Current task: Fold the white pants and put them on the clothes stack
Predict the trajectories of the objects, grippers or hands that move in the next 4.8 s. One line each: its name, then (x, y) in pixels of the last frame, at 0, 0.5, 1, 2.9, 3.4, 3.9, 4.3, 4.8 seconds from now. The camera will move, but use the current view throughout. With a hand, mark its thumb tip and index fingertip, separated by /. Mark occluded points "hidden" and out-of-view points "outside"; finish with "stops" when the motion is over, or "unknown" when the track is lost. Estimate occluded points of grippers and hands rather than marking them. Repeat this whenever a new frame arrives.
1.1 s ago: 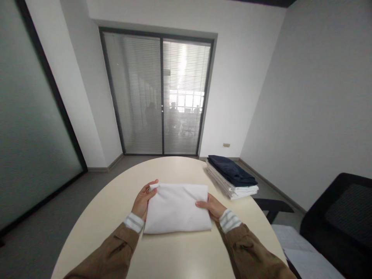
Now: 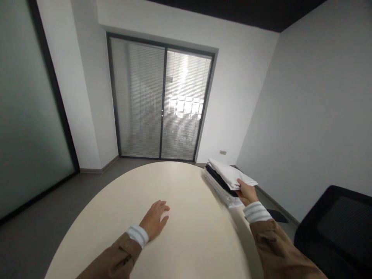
white pants: (231, 174) (230, 175) (230, 175) (218, 170) (203, 193) (186, 219) (186, 214) (158, 233)
left hand: (165, 217)/(169, 211) (165, 216)/(169, 211) (166, 214)/(169, 209) (174, 207)/(167, 188) unknown
right hand: (236, 178)/(241, 176) (220, 171)/(224, 166) (217, 179)/(217, 175) (245, 165)/(243, 163) (193, 195)/(194, 187) (209, 181)/(202, 187) (207, 174)/(200, 174) (216, 183)/(220, 174)

